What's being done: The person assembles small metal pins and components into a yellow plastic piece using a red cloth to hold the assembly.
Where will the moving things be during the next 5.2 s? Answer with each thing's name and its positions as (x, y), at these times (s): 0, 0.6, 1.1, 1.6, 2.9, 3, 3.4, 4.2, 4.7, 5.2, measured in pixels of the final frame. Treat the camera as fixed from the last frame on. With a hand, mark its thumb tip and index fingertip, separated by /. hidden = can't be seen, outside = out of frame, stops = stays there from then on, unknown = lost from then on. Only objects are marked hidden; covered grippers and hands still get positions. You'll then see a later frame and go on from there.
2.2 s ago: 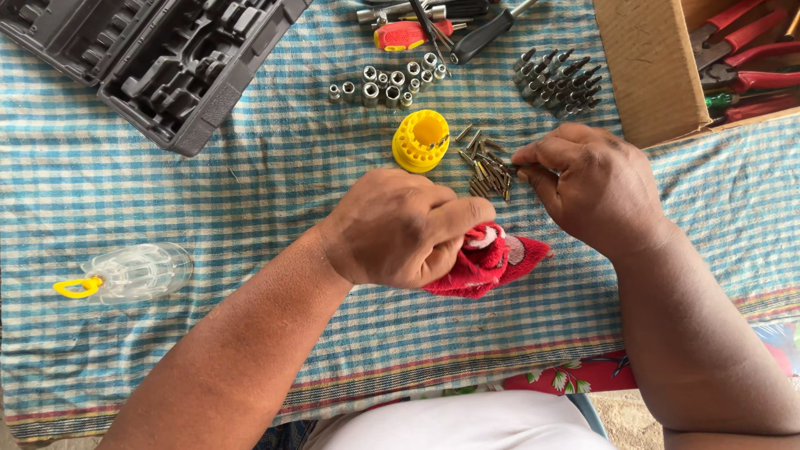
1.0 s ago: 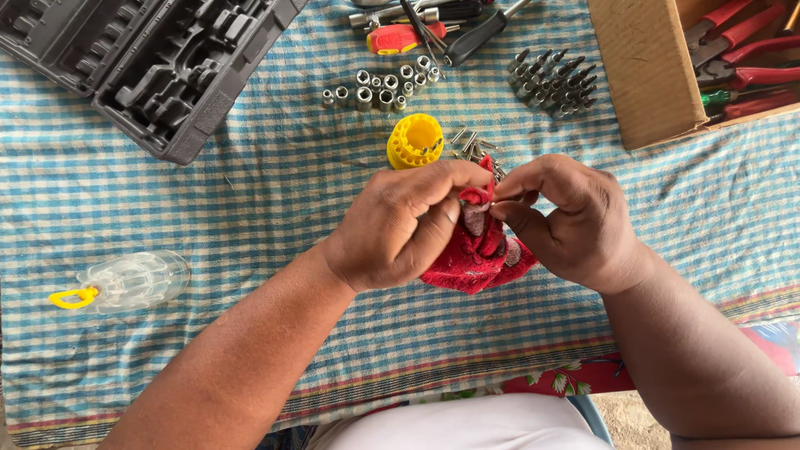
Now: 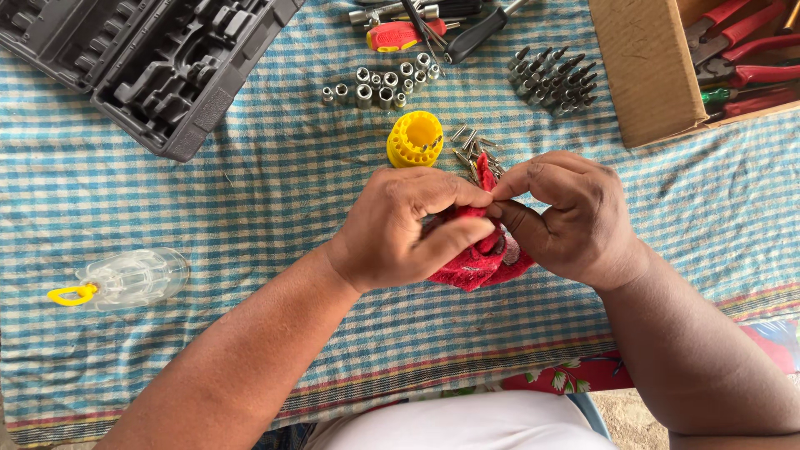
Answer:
small metal screwdriver bit: hidden hidden hidden (496, 202) hidden hidden (486, 218) (453, 167) (417, 132) hidden
left hand: (478, 219)/(483, 206) (486, 213)/(481, 201) (489, 219)/(476, 216) (477, 213)/(480, 200) (489, 215)/(459, 223) (492, 222)/(464, 224) (483, 223)/(487, 208) (449, 176)/(466, 149) (413, 131)/(423, 109) (403, 124)/(404, 119)
right hand: (488, 211)/(502, 196) (487, 219)/(497, 213) (491, 232)/(501, 218) (504, 215)/(517, 205) (489, 226)/(499, 212) (491, 231)/(500, 213) (497, 229)/(506, 211) stops

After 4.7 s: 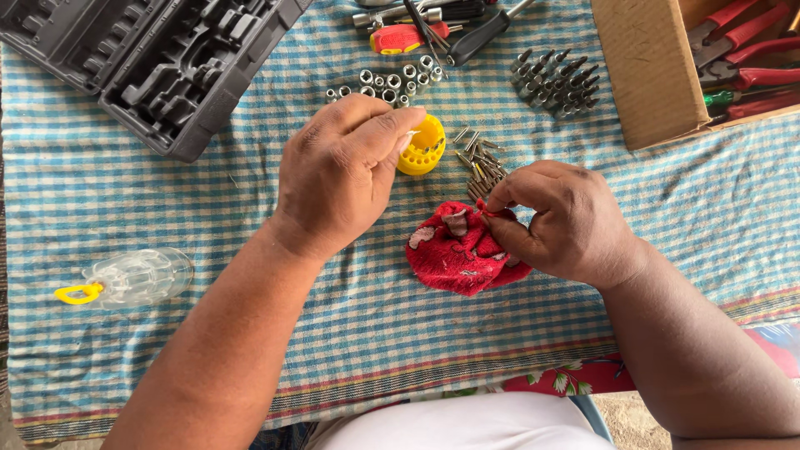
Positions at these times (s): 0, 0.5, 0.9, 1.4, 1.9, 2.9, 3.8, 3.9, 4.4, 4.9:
red cloth: (465, 250) (463, 250) (464, 250) (464, 250) (451, 278) (477, 256) (482, 255) (479, 256) (473, 263) (471, 260)
yellow plastic bit holder: (421, 144) (421, 144) (421, 144) (421, 144) (409, 144) (404, 137) stops
small metal screwdriver bit: hidden hidden hidden hidden hidden (508, 170) (491, 211) (490, 217) (485, 218) (483, 212)
left hand: (408, 132)/(417, 109) (397, 124)/(399, 120) (414, 128)/(411, 130) (409, 144)/(421, 112) (435, 171)/(405, 88) (464, 238)/(477, 196) (462, 220)/(476, 191) (455, 214)/(479, 184) (478, 226)/(482, 222) (475, 220)/(479, 218)
right hand: (492, 226)/(500, 208) (491, 225)/(500, 209) (490, 225)/(497, 211) (489, 227)/(496, 211) (487, 302)/(476, 268) (513, 175)/(501, 155) (505, 211)/(496, 205) (507, 213)/(502, 206) (500, 210)/(502, 207) (491, 213)/(497, 203)

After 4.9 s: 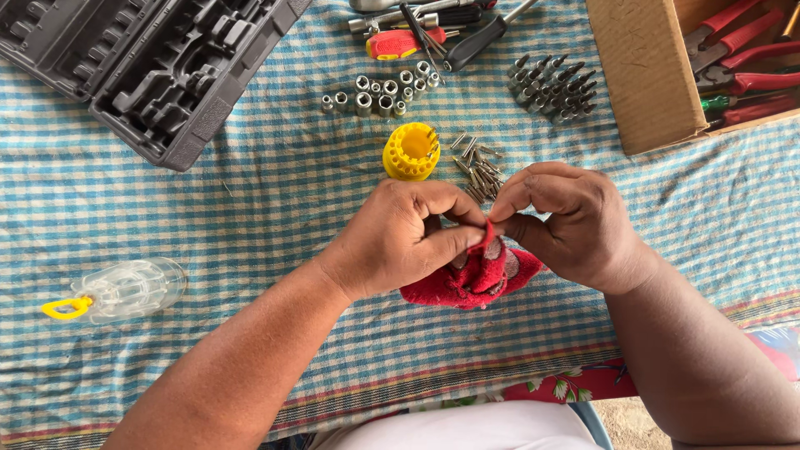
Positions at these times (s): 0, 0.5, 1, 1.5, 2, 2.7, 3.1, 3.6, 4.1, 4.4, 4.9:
small metal screwdriver bit: (486, 223) (484, 218) (481, 212) (481, 222) (510, 197) hidden hidden hidden hidden hidden hidden
left hand: (479, 232)/(483, 229) (476, 217)/(459, 216) (477, 223)/(466, 208) (470, 220)/(467, 211) (503, 269)/(474, 241) (460, 200)/(468, 181) (418, 135)/(417, 132) (434, 153)/(434, 140) (431, 152)/(433, 141) (426, 153)/(427, 120) (434, 177)/(407, 101)
right hand: (493, 224)/(500, 214) (488, 240)/(487, 226) (492, 226)/(499, 207) (488, 226)/(489, 203) (521, 193)/(526, 188) (504, 215)/(515, 209) (499, 215)/(512, 209) (496, 216)/(506, 207) (495, 215)/(505, 206) (499, 213)/(509, 205) (526, 156)/(526, 148)

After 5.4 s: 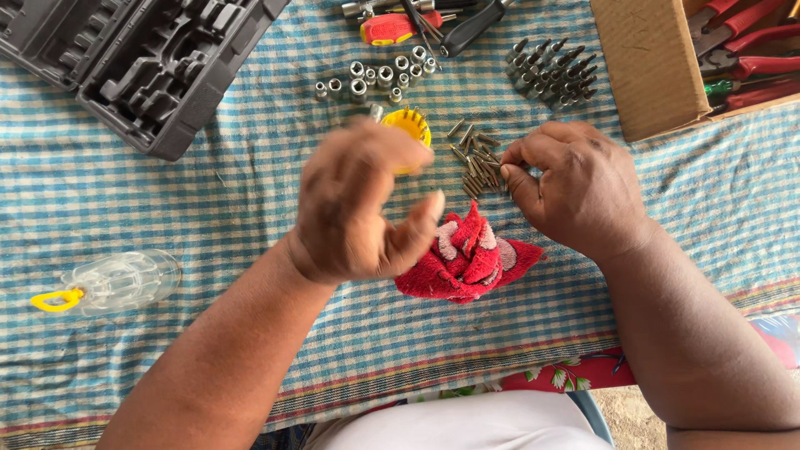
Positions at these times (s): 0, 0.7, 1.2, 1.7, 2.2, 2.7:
small metal screwdriver bit: (499, 166) hidden hidden (486, 188) (487, 191) hidden
left hand: (440, 188)/(424, 150) (464, 211)/(468, 222) (477, 237)/(474, 216) (483, 216)/(469, 222) (478, 219)/(487, 207) (478, 208)/(475, 213)
right hand: (505, 168)/(513, 163) (491, 225)/(504, 216) (479, 225)/(491, 214) (495, 198)/(505, 185) (493, 202)/(503, 187) (491, 226)/(502, 204)

